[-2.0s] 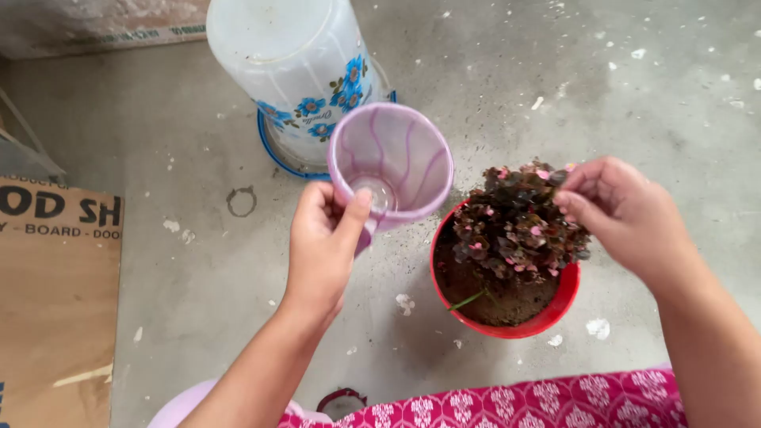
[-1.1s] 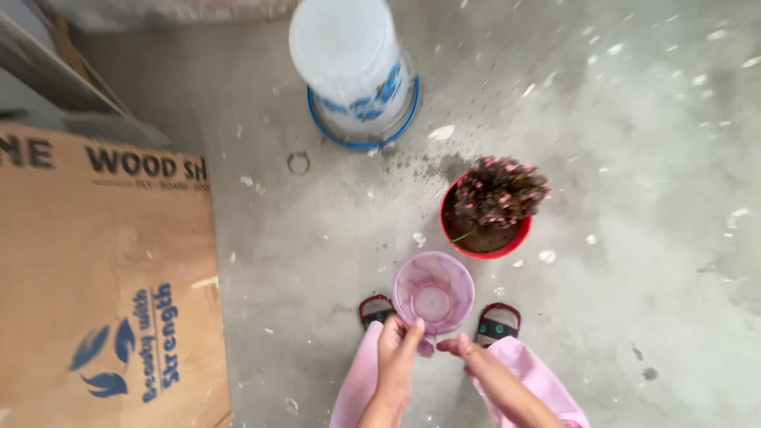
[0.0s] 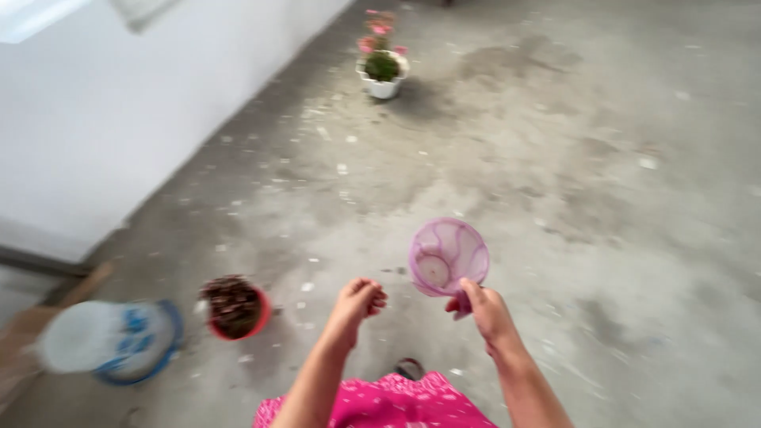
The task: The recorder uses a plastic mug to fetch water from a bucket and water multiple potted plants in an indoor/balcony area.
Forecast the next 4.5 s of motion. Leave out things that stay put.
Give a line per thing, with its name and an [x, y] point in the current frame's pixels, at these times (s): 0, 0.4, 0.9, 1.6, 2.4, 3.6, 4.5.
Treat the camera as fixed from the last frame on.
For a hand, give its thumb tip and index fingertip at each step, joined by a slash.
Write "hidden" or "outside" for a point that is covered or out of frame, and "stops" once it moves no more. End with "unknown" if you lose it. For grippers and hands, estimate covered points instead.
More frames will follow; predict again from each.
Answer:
translucent purple plastic mug: [448, 258] [584, 278] outside outside outside outside outside
left hand: [376, 284]/[380, 288] [503, 237]/[505, 239] [644, 208]/[643, 210] outside outside outside outside
right hand: [467, 286]/[452, 307] [604, 301]/[582, 313] outside/[752, 255] outside outside outside outside

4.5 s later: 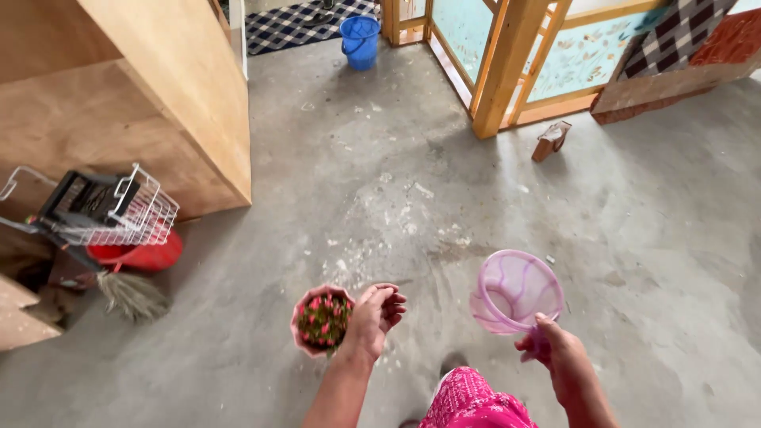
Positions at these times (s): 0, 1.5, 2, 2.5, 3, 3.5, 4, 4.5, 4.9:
translucent purple plastic mug: [517, 294] outside outside outside [372, 34] [372, 52] [373, 58] [366, 54] [365, 33]
blue plastic bucket: [360, 42] [360, 42] [360, 42] [360, 42] [360, 42] [366, 33] [365, 30] [364, 28] [358, 14]
right hand: [542, 319]/[526, 331] outside/[426, 2] outside outside [374, 33]/[378, 37] [372, 50]/[378, 53] [373, 56]/[379, 59] [370, 50]/[375, 55] [372, 30]/[373, 35]

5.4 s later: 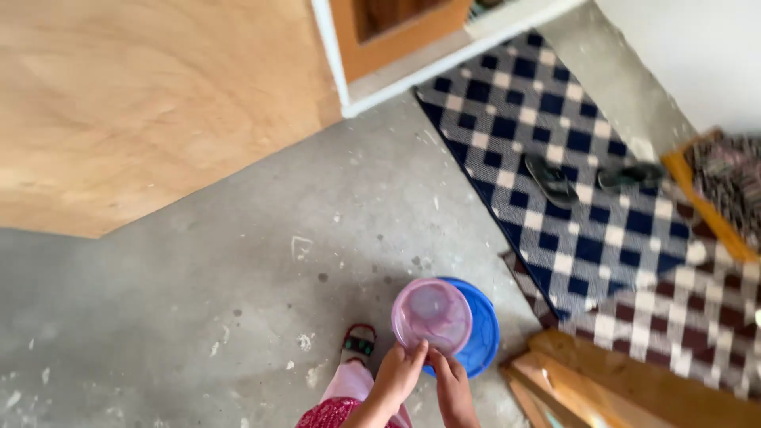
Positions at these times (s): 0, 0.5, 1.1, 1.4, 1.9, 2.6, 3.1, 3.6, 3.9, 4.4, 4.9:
translucent purple plastic mug: [432, 316] [311, 336] outside outside outside outside outside outside outside outside outside
left hand: [424, 343]/[425, 348] [297, 366]/[302, 379] outside outside outside outside outside outside outside outside outside
right hand: [438, 354]/[425, 349] [360, 373]/[351, 349] outside outside outside outside outside outside outside outside outside

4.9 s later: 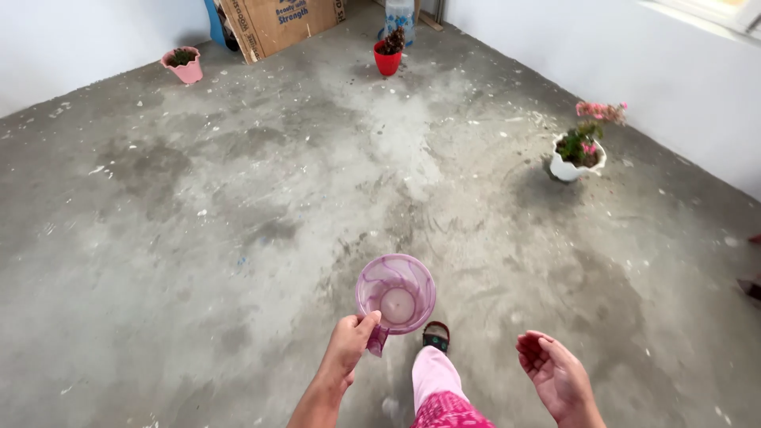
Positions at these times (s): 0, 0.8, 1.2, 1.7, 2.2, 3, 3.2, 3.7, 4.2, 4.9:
translucent purple plastic mug: [396, 294] [396, 66] [398, 11] outside outside [362, 67] [361, 76] [361, 68] stops
left hand: [377, 312]/[383, 325] [384, 97]/[389, 106] [387, 42]/[391, 50] [384, 5]/[387, 13] [371, 12]/[373, 20] [364, 81]/[366, 84] [363, 88]/[365, 91] [366, 78]/[364, 84] [386, 62]/[377, 65] [384, 65]/[376, 67]
right hand: [547, 339]/[532, 332] [484, 84]/[476, 86] [488, 46]/[480, 49] outside [438, 5]/[434, 11] [401, 70]/[401, 77] [403, 69]/[403, 75] [408, 70]/[406, 74] [411, 72]/[408, 75] [417, 69]/[414, 71]

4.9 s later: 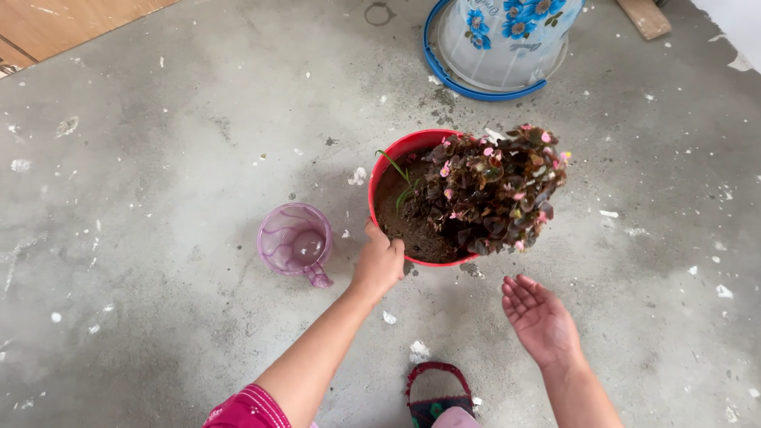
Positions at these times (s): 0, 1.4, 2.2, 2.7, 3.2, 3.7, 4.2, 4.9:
translucent purple plastic mug: [295, 240] [295, 240] [295, 240] [295, 240] [301, 231] [310, 134] [438, 90] [448, 89]
red pot with dark-leaved flowering plant: [439, 197] [431, 207] [452, 200] [451, 199] [438, 218] stops
left hand: [395, 240]/[368, 221] [378, 162]/[394, 150] [238, 209]/[224, 207] [314, 256]/[318, 275] [282, 234]/[290, 244] [279, 117]/[276, 148] [431, 92]/[394, 113] [450, 105]/[406, 122]
right hand: [538, 285]/[517, 278] [497, 196]/[496, 203] [521, 214]/[516, 222] [518, 212]/[512, 218] [538, 154]/[539, 153] [495, 98]/[480, 107] [476, 133]/[463, 133] [476, 123]/[464, 115]

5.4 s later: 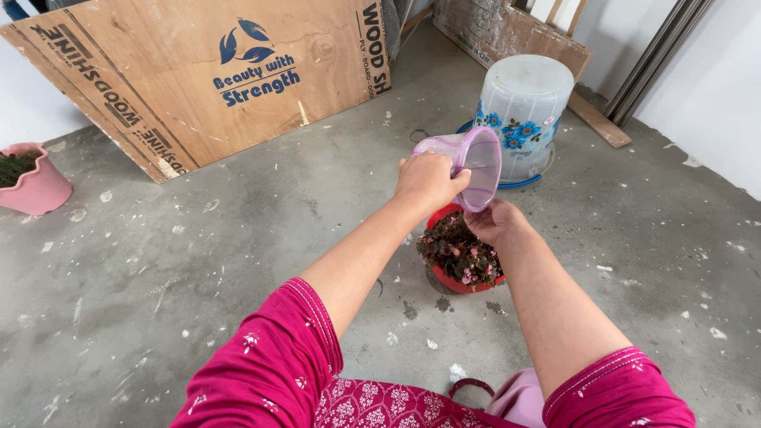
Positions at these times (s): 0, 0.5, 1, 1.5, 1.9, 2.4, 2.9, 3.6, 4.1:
translucent purple plastic mug: [465, 168] [460, 167] [458, 166] [460, 165] [465, 168] [471, 170] [469, 175] [455, 184] [448, 186]
left hand: [465, 175]/[445, 184] [460, 174]/[440, 185] [458, 173]/[439, 183] [459, 172]/[438, 183] [465, 176]/[443, 185] [472, 179]/[450, 187] [469, 183]/[447, 190] [454, 192]/[432, 202] [447, 193]/[426, 203]
right hand: [483, 195]/[474, 193] [478, 195]/[468, 195] [476, 197]/[461, 198] [476, 196]/[465, 199] [481, 196]/[470, 199] [490, 198]/[477, 203] [483, 199]/[473, 204] [478, 209]/[468, 218] [476, 211]/[464, 222]

